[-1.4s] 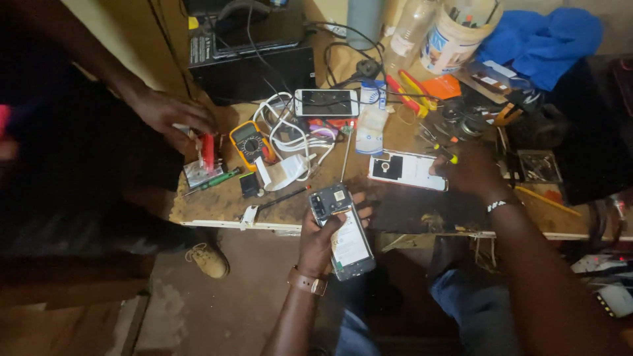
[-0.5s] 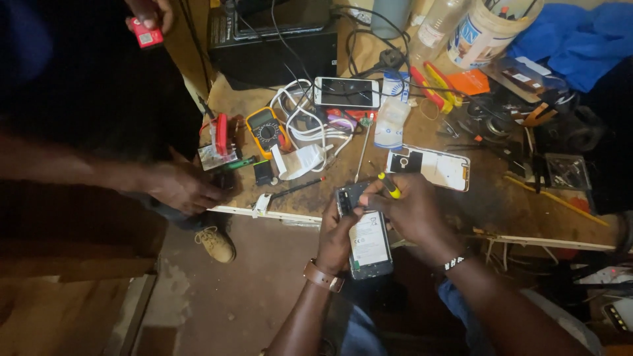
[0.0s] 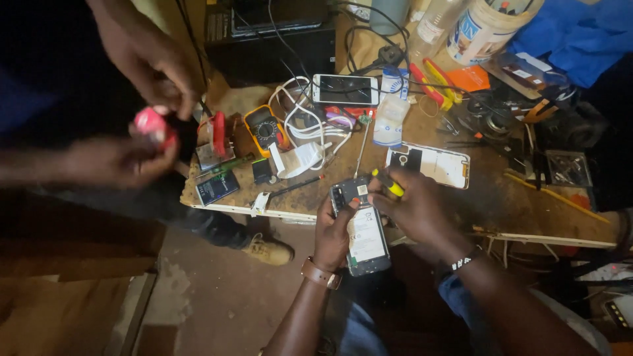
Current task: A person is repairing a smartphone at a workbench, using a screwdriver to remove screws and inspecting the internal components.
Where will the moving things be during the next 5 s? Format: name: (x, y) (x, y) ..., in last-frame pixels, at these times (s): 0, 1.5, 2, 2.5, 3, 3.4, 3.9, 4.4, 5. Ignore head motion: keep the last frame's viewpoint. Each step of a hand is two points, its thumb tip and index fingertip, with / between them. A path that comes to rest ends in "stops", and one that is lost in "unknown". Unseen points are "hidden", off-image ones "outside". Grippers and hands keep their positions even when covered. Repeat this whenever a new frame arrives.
right hand: (369, 201)/(374, 186) (355, 203)/(365, 190) (358, 207)/(365, 195) (360, 200)/(361, 193) (358, 202)/(357, 192) (361, 203)/(360, 194) (359, 204)/(361, 192) (360, 211)/(361, 194) (363, 208)/(364, 192)

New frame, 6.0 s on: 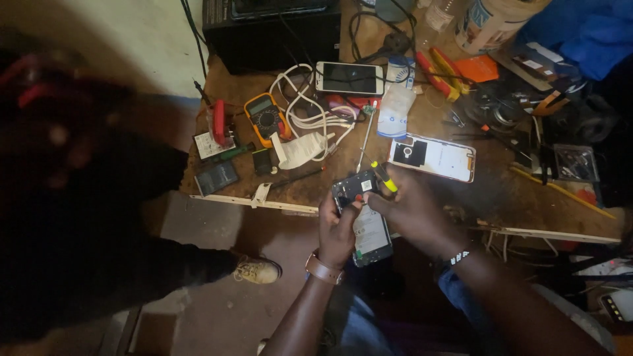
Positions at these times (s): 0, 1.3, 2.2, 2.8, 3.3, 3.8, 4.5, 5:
opened black smartphone with exposed battery: (364, 219) (357, 214) (354, 210) (356, 214) (366, 222) (353, 215) (356, 218) (358, 220)
phone back cover, white inside with orange rim: (431, 158) (431, 158) (420, 178) (406, 206) (417, 217) (403, 206) (405, 210) (405, 212)
yellow and black screwdriver: (387, 180) hidden hidden (487, 170) stops
left hand: (358, 199)/(358, 195) (344, 191)/(347, 177) (365, 195)/(355, 166) (355, 211)/(355, 163) (373, 219)/(368, 166) (351, 211)/(352, 163) (359, 215)/(357, 165) (360, 217)/(359, 165)
right hand: (355, 196)/(365, 197) (451, 155)/(454, 132) (436, 214)/(439, 166) (412, 196)/(404, 176) (404, 192)/(403, 179) (437, 197)/(429, 180) (416, 195)/(416, 194) (408, 190)/(413, 192)

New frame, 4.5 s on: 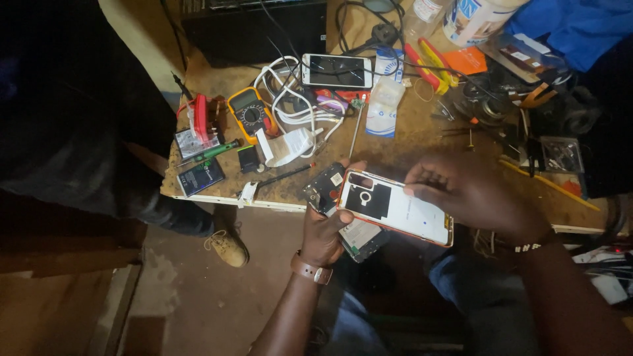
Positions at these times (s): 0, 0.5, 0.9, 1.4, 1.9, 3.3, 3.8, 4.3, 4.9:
opened black smartphone with exposed battery: (346, 217) (349, 219) (351, 220) (349, 221) (348, 220) (335, 223) (322, 189) (268, 210) (270, 212)
phone back cover, white inside with orange rim: (397, 208) (395, 209) (396, 210) (393, 210) (394, 211) (375, 167) (364, 180) (415, 149) (403, 162)
left hand: (349, 214)/(346, 162) (351, 217)/(349, 161) (357, 218)/(351, 165) (356, 218)/(350, 164) (352, 217)/(350, 164) (312, 190)/(324, 172) (294, 168)/(287, 150) (243, 185)/(268, 151) (225, 184)/(278, 152)
right hand: (407, 192)/(407, 190) (398, 187)/(404, 188) (401, 186)/(409, 193) (396, 192)/(397, 179) (405, 186)/(398, 173) (403, 164)/(394, 149) (369, 193)/(367, 167) (421, 162)/(419, 145) (482, 144)/(483, 125)

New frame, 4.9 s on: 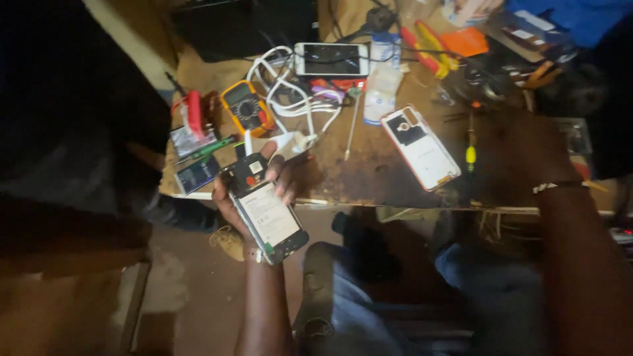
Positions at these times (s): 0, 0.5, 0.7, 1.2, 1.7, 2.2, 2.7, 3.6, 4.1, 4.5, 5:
opened black smartphone with exposed battery: (265, 208) (260, 218) (263, 215) (255, 195) (243, 192) (249, 189) (267, 191) (345, 216) stops
yellow and black screwdriver: (471, 154) (413, 137) (381, 127) (346, 144) (355, 128) (319, 157) (341, 142) (389, 184) (424, 151) (426, 156) (424, 165)
left hand: (218, 182)/(271, 146) (209, 195)/(282, 145) (213, 190)/(285, 141) (208, 171)/(247, 143) (231, 175)/(236, 152) (252, 175)/(243, 152) (219, 171)/(254, 139) (306, 174)/(357, 151) (306, 175)/(361, 155) (309, 176)/(363, 157) (307, 176)/(364, 162)

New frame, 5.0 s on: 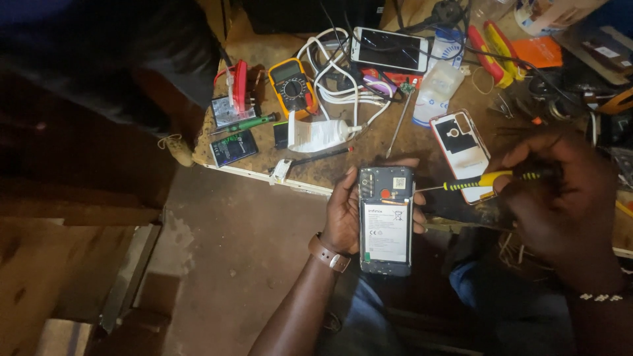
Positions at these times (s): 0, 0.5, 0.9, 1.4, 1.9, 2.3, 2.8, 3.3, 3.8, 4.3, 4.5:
yellow and black screwdriver: (492, 179) (454, 191) (431, 191) (428, 191) (428, 190) (428, 189) (412, 205) (409, 204) (395, 200) (411, 196) (415, 193)
left hand: (353, 169)/(416, 164) (356, 169)/(412, 155) (355, 170)/(412, 155) (355, 170)/(410, 153) (354, 169)/(410, 153) (355, 168)/(409, 153) (351, 166)/(399, 151) (357, 168)/(393, 156) (375, 185)/(393, 168) (369, 180)/(392, 172) (368, 178)/(400, 163)
right hand: (495, 177)/(512, 165) (458, 195)/(466, 178) (436, 198)/(443, 182) (432, 201)/(438, 183) (429, 198)/(438, 184) (429, 197)/(439, 183) (415, 219)/(417, 205) (402, 216)/(398, 178) (398, 206)/(392, 188) (399, 209)/(392, 174) (409, 206)/(403, 182)

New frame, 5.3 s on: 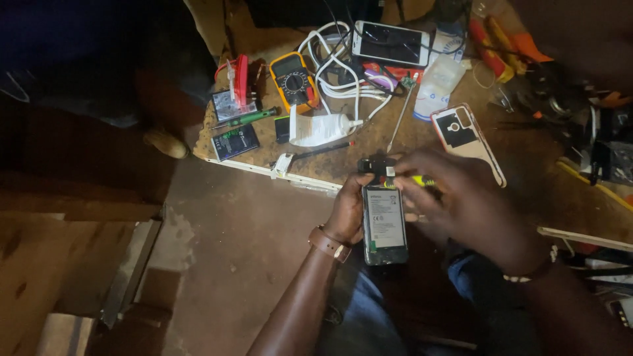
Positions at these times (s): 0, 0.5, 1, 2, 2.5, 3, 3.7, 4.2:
opened black smartphone with exposed battery: (383, 210) (383, 211) (383, 209) (384, 207) (379, 201) (379, 195) (371, 194) (372, 195)
phone back cover, white inside with orange rim: (469, 146) (469, 146) (469, 146) (469, 146) (474, 150) (444, 191) (428, 210) (429, 208)
yellow and black screwdriver: (417, 181) (415, 181) (410, 183) (562, 133) (544, 141) (522, 152) stops
left hand: (367, 174)/(391, 174) (367, 177)/(386, 183) (368, 176)/(383, 180) (368, 172)/(402, 151) (364, 168)/(401, 168) (387, 178)/(388, 153) (381, 206)/(390, 146) (384, 206)/(391, 146)
right hand: (400, 190)/(395, 176) (401, 193)/(396, 169) (403, 199)/(388, 166) (556, 136)/(566, 117) (487, 158)/(496, 160) (479, 184)/(470, 191) (430, 193)/(429, 195) (431, 189)/(432, 197)

